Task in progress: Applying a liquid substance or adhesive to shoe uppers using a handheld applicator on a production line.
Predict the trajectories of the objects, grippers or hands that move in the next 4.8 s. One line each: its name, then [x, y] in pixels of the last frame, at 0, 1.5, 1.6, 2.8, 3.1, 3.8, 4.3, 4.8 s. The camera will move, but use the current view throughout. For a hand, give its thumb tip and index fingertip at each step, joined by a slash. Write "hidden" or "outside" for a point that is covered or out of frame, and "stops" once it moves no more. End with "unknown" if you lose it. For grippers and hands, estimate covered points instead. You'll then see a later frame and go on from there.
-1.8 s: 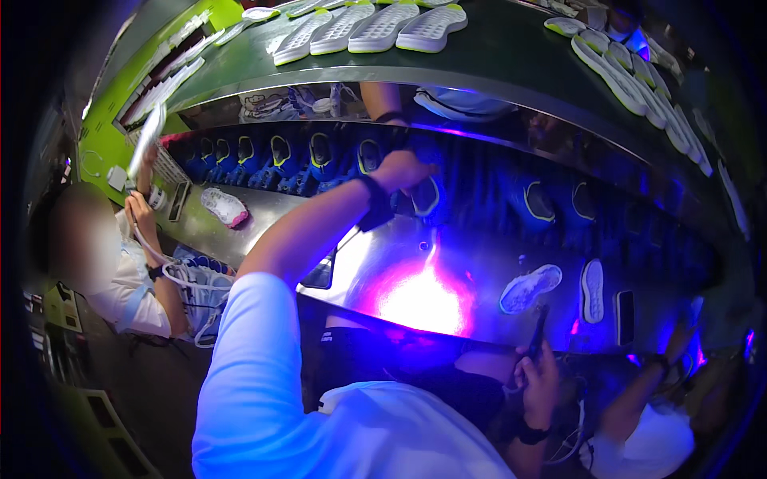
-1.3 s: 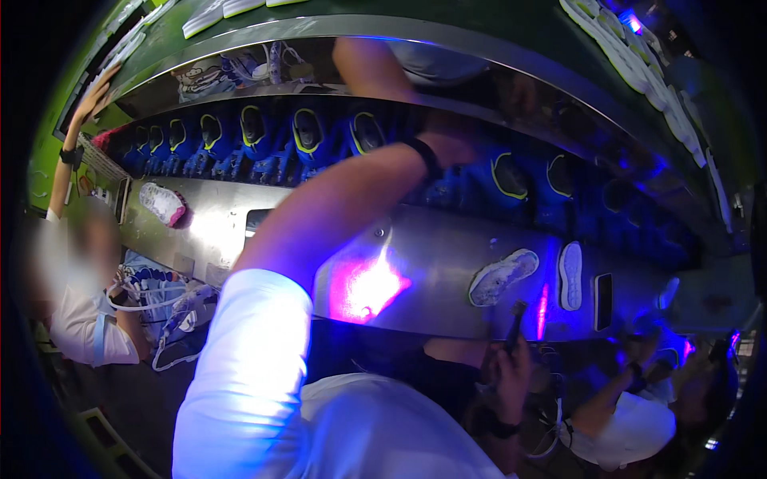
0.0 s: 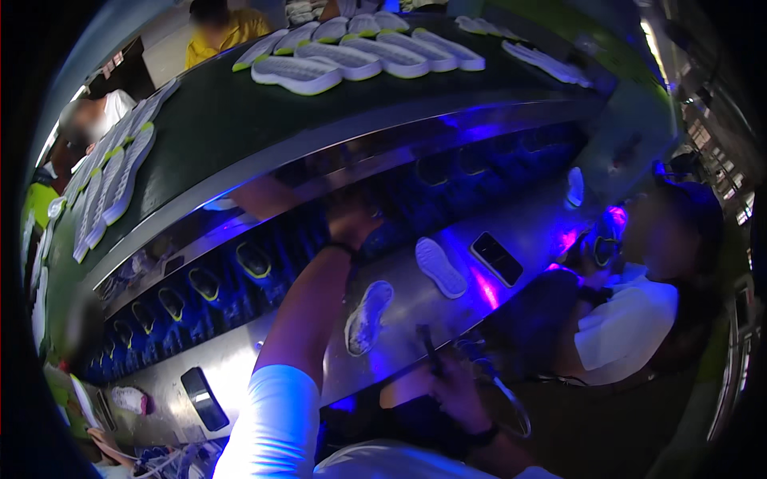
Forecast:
black handheld adhesive brush: [429, 350] [348, 374] [349, 374] [316, 435] [323, 450] [342, 460] [371, 468] [353, 443]
blue shoe upper with yellow trim: [369, 228] [287, 400] [286, 402] [298, 432] [302, 440] [301, 439] [312, 433] [313, 408]
left hand: [381, 223]/[364, 191] [294, 409]/[283, 387] [292, 412]/[286, 392] unknown
right hand: [428, 378]/[432, 355] [347, 394]/[350, 374] [346, 394]/[350, 373] [323, 449]/[315, 432] [329, 459]/[320, 443] [349, 473]/[337, 456] outside/[362, 461] [357, 455]/[352, 436]

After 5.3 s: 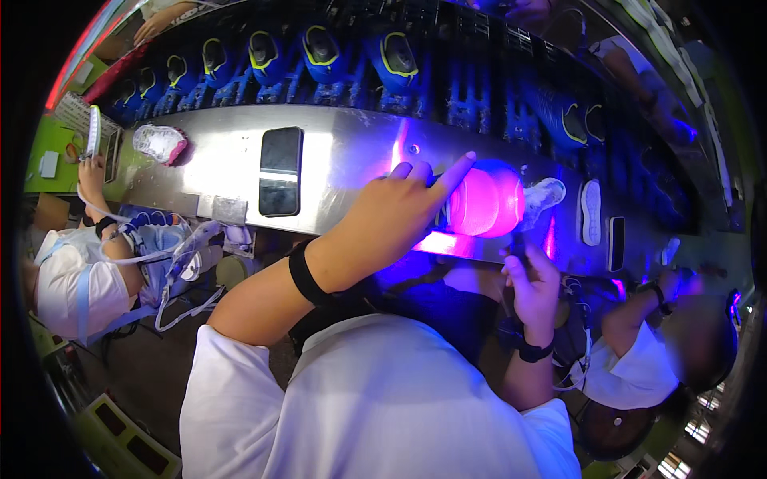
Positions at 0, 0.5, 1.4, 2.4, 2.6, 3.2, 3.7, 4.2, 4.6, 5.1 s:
black handheld adhesive brush: [519, 249] [533, 266] [523, 269] [543, 327] [553, 324] [477, 336] [460, 312] [572, 326] [585, 327] [540, 312]
blue shoe upper with yellow trim: [470, 200] [447, 260] [449, 269] [444, 283] [447, 278] [418, 287] [397, 244] [444, 236] [451, 244] [443, 229]
left hand: [431, 227]/[460, 158] [440, 334]/[460, 241] [490, 304]/[473, 249] [438, 278]/[450, 281] [430, 281]/[457, 302] [349, 290]/[396, 338] [377, 335]/[385, 228] [465, 269]/[526, 272] [494, 295]/[536, 315] [436, 261]/[480, 268]
right hand: [509, 260]/[516, 235] [532, 293]/[538, 256] [524, 288]/[529, 262] [541, 343]/[549, 318] [550, 338]/[558, 310] [459, 341]/[466, 320] [456, 331]/[460, 297] [564, 340]/[580, 308] [579, 350]/[599, 320] [534, 328]/[543, 301]

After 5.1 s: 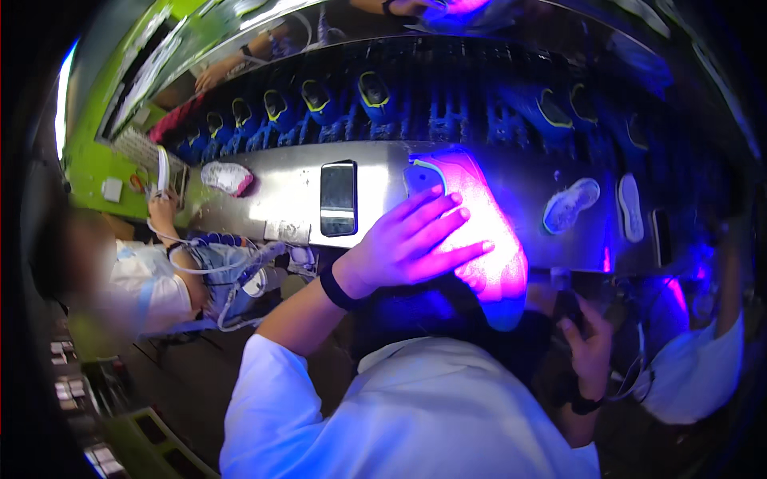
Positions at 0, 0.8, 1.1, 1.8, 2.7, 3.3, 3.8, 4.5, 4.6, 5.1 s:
black handheld adhesive brush: [568, 305] [584, 246] [588, 248] [597, 248] [606, 252] [576, 280] [480, 248] [477, 319] [480, 311] [505, 309]
blue shoe upper with yellow trim: [473, 234] [434, 104] [456, 96] stops
blue shoe upper with yellow trim: [545, 110] [545, 110] [525, 99] [539, 93] [520, 206] [452, 243] [416, 276] [416, 271] [416, 270] [434, 273]
left hand: [452, 245]/[485, 245] [457, 61]/[442, 61] [552, 116]/[539, 81] [545, 114]/[550, 71] [469, 239]/[506, 205] [468, 272]/[483, 224] [417, 318]/[425, 291] unknown
right hand: [563, 321]/[571, 294] [577, 270]/[584, 251] [579, 272]/[587, 254] [589, 272]/[596, 257] [599, 269]/[601, 254] [567, 307]/[575, 282] [481, 262]/[484, 243] [475, 329]/[477, 306] [477, 325]/[477, 304] [502, 329]/[499, 306]

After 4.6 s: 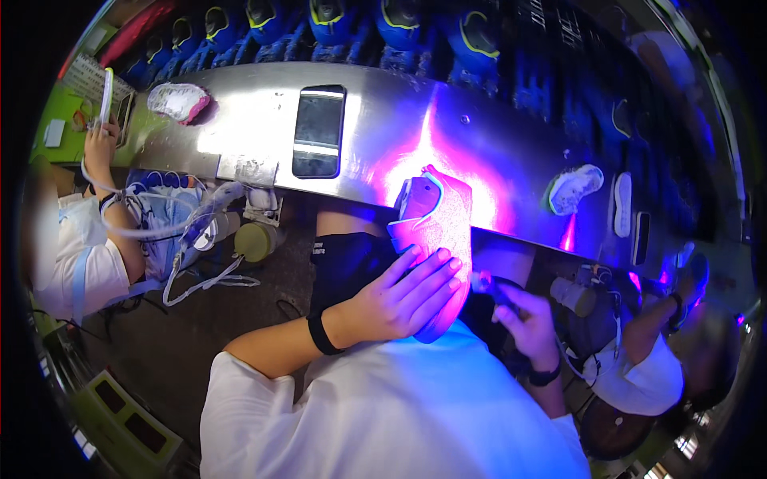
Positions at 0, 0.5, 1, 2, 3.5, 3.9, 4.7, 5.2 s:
black handheld adhesive brush: [496, 295] [527, 296] [554, 321] [586, 231] [567, 276] [566, 324] [608, 283] [572, 289]
blue shoe upper with yellow trim: [436, 245] [472, 257] [526, 255] [514, 206] [524, 251] [487, 268] [531, 264] [527, 306]
left hand: [429, 308]/[452, 280] [482, 311]/[503, 266] [536, 290]/[561, 238] [472, 253]/[517, 159] [532, 260]/[521, 211] [494, 267]/[483, 212] [503, 240]/[544, 288] [515, 273]/[535, 271]
right hand: [493, 310]/[492, 285] [523, 319]/[519, 292] [544, 340]/[546, 311] [578, 256]/[580, 223] [569, 303]/[564, 277] [560, 344]/[562, 316] [601, 298]/[612, 270] [563, 297]/[572, 270]

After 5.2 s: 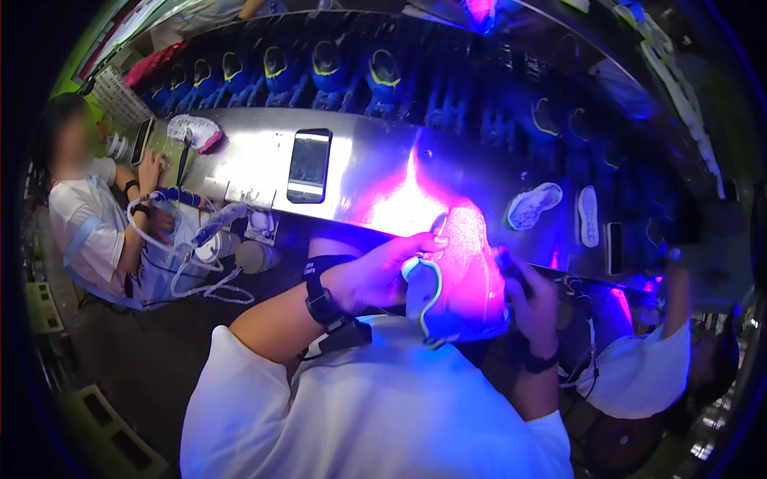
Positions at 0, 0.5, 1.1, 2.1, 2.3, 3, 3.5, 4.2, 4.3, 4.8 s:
black handheld adhesive brush: [513, 272] [513, 255] [536, 247] [566, 236] [572, 234] [585, 227] [581, 236] [503, 243] [475, 242] [450, 252]
blue shoe upper with yellow trim: [455, 275] [435, 223] [488, 175] [533, 90] [517, 79] [444, 71] stops
blue shoe upper with yellow trim: [543, 120] [543, 120] [543, 120] [543, 120] [543, 120] [577, 97] [570, 106] [416, 243] [402, 247] [396, 254]
left hand: [438, 244]/[466, 251] [426, 280]/[435, 179] [496, 173]/[479, 138] [548, 83]/[540, 72] [539, 77]/[531, 67] [581, 92]/[576, 74] [565, 86]/[556, 83] [443, 296]/[434, 225] [423, 304]/[414, 247] [390, 299]/[402, 264]
right hand: [505, 279]/[511, 255] [510, 275]/[515, 240] [538, 269]/[540, 246] [562, 251]/[562, 239] [569, 252]/[569, 240] [580, 244]/[584, 230] [574, 253]/[577, 237] [502, 261]/[505, 238] [477, 257]/[479, 235] [449, 262]/[451, 240]

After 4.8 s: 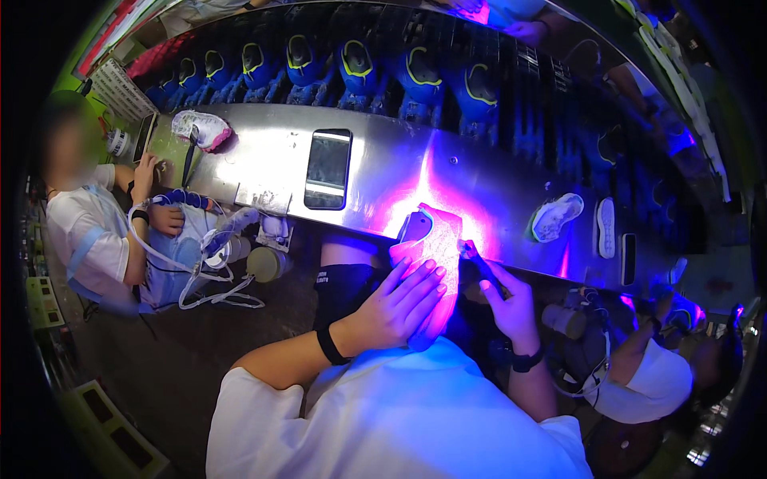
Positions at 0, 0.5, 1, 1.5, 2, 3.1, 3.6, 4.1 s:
black handheld adhesive brush: [484, 269] [489, 309] [520, 310] [546, 330] [572, 271] [577, 279] [556, 300] [550, 311]
blue shoe upper with yellow trim: [429, 269] [434, 265] [477, 273] [526, 269] [525, 213] [520, 272] [536, 270] [516, 266]
left hand: [425, 319]/[440, 285] [429, 311]/[447, 283] [483, 315]/[498, 269] [527, 290]/[542, 245] [542, 256]/[536, 185] [492, 332]/[511, 240] [552, 286]/[523, 245] [519, 274]/[503, 226]
right hand: [482, 281]/[485, 258] [484, 321]/[485, 298] [515, 330]/[515, 304] [535, 345]/[539, 317] [567, 293]/[576, 264] [572, 299]/[575, 266] [551, 316]/[552, 292] [555, 334]/[549, 313]

